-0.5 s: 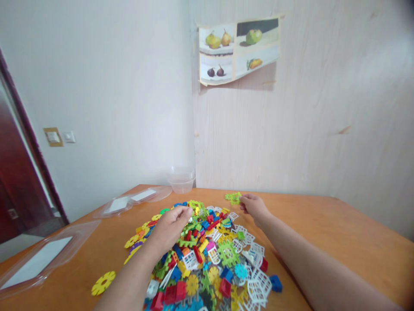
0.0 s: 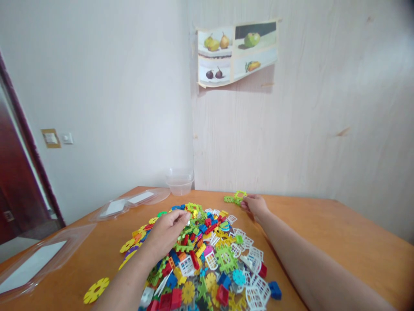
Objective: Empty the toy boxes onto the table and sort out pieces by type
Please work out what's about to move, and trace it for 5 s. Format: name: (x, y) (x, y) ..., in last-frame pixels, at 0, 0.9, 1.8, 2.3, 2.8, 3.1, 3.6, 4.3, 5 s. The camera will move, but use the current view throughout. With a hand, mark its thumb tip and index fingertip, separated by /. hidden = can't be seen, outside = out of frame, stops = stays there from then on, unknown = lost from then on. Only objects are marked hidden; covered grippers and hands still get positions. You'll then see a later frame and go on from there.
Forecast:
lime green lattice piece: hidden hidden hidden (193, 224) (208, 201) (236, 198) (235, 199) hidden hidden
lime green lattice piece: hidden hidden hidden hidden hidden hidden hidden (182, 240) (190, 222)
left hand: (190, 215)/(192, 219) (190, 216)/(191, 221) (186, 227)/(188, 225) (187, 218)/(188, 221) (189, 215)/(189, 212) (188, 213)/(189, 215) (186, 214)/(187, 219) (181, 221)/(185, 222) (185, 211)/(188, 218)
right hand: (244, 195)/(243, 199) (248, 203)/(247, 201) (214, 212)/(211, 212) (202, 222)/(198, 222) (216, 203)/(217, 204) (238, 198)/(241, 199) (236, 201)/(237, 201) (194, 245)/(181, 237) (199, 218)/(198, 223)

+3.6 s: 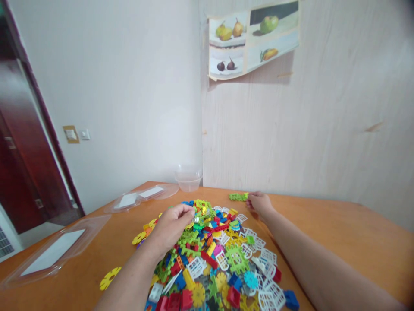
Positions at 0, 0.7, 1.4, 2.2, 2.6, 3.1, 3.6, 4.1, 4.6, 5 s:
lime green lattice piece: hidden (191, 236) (199, 218) (255, 193) (253, 196) (252, 196) hidden hidden hidden hidden
lime green square frame piece: hidden hidden hidden (189, 245) (190, 244) (194, 238) hidden hidden hidden hidden
left hand: (196, 210)/(196, 215) (191, 217)/(194, 218) (194, 206)/(197, 214) (189, 260)/(196, 233) (189, 257)/(195, 237) (196, 242)/(199, 235) unknown
right hand: (246, 199)/(247, 199) (204, 241)/(191, 233) (208, 214)/(208, 220) (257, 190)/(256, 191) (256, 192)/(255, 196) (255, 194)/(255, 197) (240, 199)/(242, 200) (229, 251)/(238, 241) (220, 252)/(213, 232) (212, 234)/(206, 216)

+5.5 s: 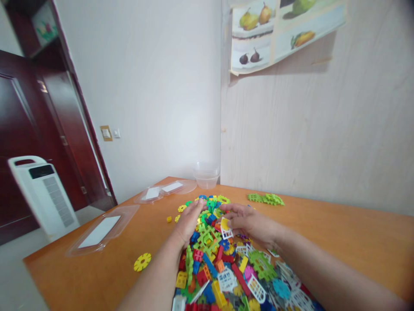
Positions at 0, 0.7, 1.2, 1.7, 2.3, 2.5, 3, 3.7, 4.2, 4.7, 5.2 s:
lime green square frame piece: hidden hidden (213, 227) (229, 193) (268, 196) (269, 196) hidden hidden hidden hidden hidden
lime green square frame piece: hidden hidden hidden hidden hidden hidden hidden hidden hidden (224, 221) (222, 212)
left hand: (204, 199)/(208, 205) (196, 196)/(208, 200) (210, 202)/(216, 198) (204, 198)/(211, 198) (212, 205)/(215, 207) (219, 212)/(220, 209) (220, 228)/(220, 219) (215, 213)/(216, 209) (216, 215)/(213, 223) (217, 220)/(220, 213) (219, 213)/(221, 215)
right hand: (227, 226)/(221, 211) (228, 224)/(221, 220) (219, 234)/(209, 218) (239, 197)/(239, 199) (271, 199)/(272, 199) (271, 200)/(272, 198) (264, 198)/(261, 196) (233, 219)/(229, 217) (230, 219)/(233, 226) (234, 231)/(231, 226) (228, 214)/(225, 216)

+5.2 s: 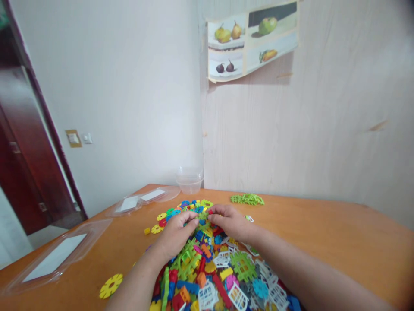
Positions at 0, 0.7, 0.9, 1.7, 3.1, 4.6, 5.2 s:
lime green square frame piece: (204, 218) (224, 197) (239, 191) (243, 199) hidden hidden hidden
lime green lattice piece: hidden hidden hidden hidden (194, 207) (240, 195) hidden
left hand: (200, 219)/(202, 221) (190, 213)/(191, 214) (184, 215)/(185, 217) (189, 219)/(186, 219) (192, 222)/(192, 212) (188, 216)/(189, 209) (191, 215)/(190, 207)
right hand: (209, 219)/(207, 221) (227, 197)/(227, 194) (240, 190)/(242, 189) (246, 192)/(247, 194) (194, 210)/(195, 212) (239, 191)/(241, 191) (204, 200)/(205, 204)

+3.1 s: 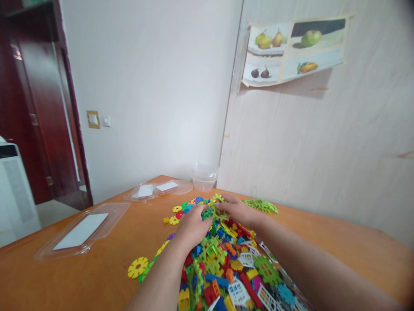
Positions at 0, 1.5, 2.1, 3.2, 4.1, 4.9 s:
lime green lattice piece: (215, 203) (252, 200) hidden hidden hidden hidden
lime green lattice piece: hidden hidden hidden hidden (234, 212) (247, 188)
left hand: (211, 218)/(209, 209) (208, 211)/(206, 205) (212, 210)/(209, 203) (206, 207)/(206, 208) (210, 210)/(211, 211) (214, 210)/(213, 211)
right hand: (216, 206)/(216, 209) (252, 196)/(253, 196) (224, 199)/(224, 203) (258, 197)/(260, 193) (233, 212)/(230, 212) (246, 187)/(247, 188)

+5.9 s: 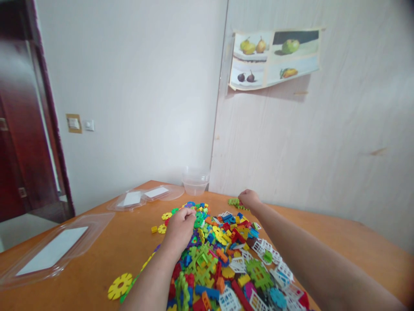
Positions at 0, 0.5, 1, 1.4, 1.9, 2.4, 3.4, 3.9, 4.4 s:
lime green lattice piece: hidden hidden (206, 256) (222, 234) (223, 219) (219, 220) (249, 198) (246, 202) hidden
left hand: (195, 215)/(198, 215) (185, 213)/(188, 211) (198, 216)/(200, 218) (212, 218)/(214, 221) (218, 225)/(218, 218) (216, 224)/(215, 217) (207, 215)/(208, 218) stops

